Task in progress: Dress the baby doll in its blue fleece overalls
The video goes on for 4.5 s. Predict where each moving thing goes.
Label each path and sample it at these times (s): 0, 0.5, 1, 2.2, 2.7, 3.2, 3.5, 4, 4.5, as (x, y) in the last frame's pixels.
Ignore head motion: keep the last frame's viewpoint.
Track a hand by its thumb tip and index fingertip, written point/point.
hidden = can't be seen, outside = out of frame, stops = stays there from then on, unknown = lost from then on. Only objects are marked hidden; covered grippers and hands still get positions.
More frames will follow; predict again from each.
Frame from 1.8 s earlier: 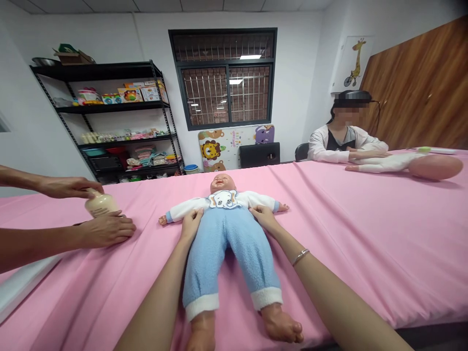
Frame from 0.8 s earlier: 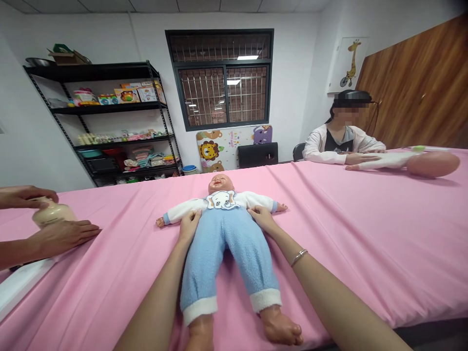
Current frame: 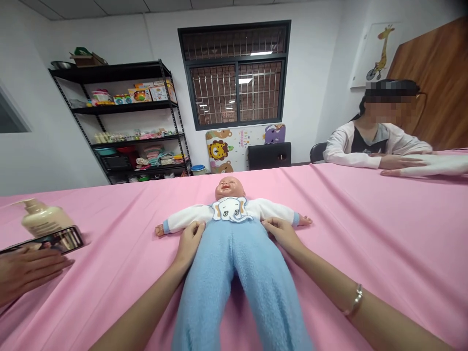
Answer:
left hand: (206, 224)/(203, 234) (206, 224)/(204, 234) (205, 224)/(204, 234) (205, 225)/(205, 234) (205, 226)/(204, 234) (205, 226)/(205, 233) (205, 226)/(205, 232) (204, 224)/(205, 228) (210, 227)/(208, 216)
right hand: (261, 223)/(264, 231) (266, 219)/(269, 226) (266, 220)/(269, 226) (261, 224)/(263, 230) (262, 228)/(263, 233) (261, 228)/(265, 233) (260, 229)/(262, 233) (259, 225)/(260, 228) (254, 231)/(256, 211)

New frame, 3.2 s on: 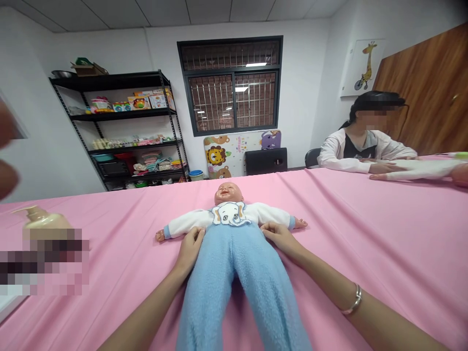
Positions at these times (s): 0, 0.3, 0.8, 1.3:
left hand: (206, 230)/(206, 236) (206, 229)/(206, 236) (205, 228)/(206, 232) (211, 230)/(208, 220)
right hand: (260, 231)/(264, 236) (259, 231)/(261, 235) (258, 228)/(259, 230) (253, 233)/(255, 215)

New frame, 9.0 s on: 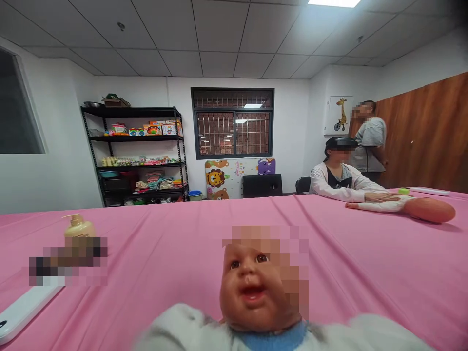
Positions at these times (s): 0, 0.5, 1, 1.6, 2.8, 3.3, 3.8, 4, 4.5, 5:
baby doll in white top: hidden (244, 272) (231, 245) (227, 236) stops
blue fleece overalls: hidden hidden hidden hidden hidden hidden outside outside (232, 325) (230, 295)

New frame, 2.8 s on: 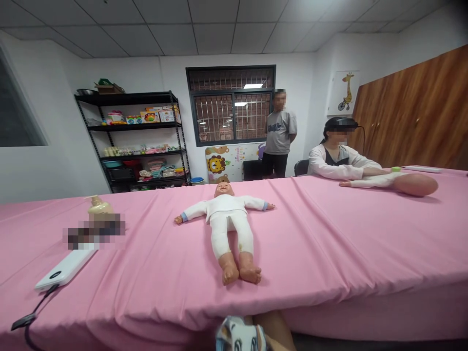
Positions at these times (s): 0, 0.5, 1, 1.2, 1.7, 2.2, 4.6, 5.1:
blue fleece overalls: hidden hidden (231, 283) (232, 285) (228, 267) (226, 251) (223, 231) (227, 239)

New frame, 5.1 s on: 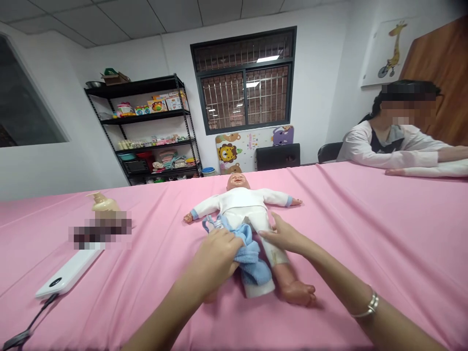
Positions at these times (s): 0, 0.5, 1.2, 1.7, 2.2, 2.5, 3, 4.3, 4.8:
blue fleece overalls: (245, 252) (243, 271) (250, 263) (245, 244) (240, 252) (247, 259) (252, 261) (250, 251) (251, 235)
left hand: (237, 255)/(240, 254) (249, 273)/(262, 268) (255, 218)/(257, 219) (246, 203)/(243, 204) unknown
right hand: (261, 229)/(264, 211) (264, 203)/(252, 217) (251, 224)/(244, 228) (259, 217)/(244, 216) (259, 229)/(253, 217) (261, 226)/(258, 230) (263, 221)/(259, 211) (256, 223)/(254, 220) (261, 223)/(255, 220)

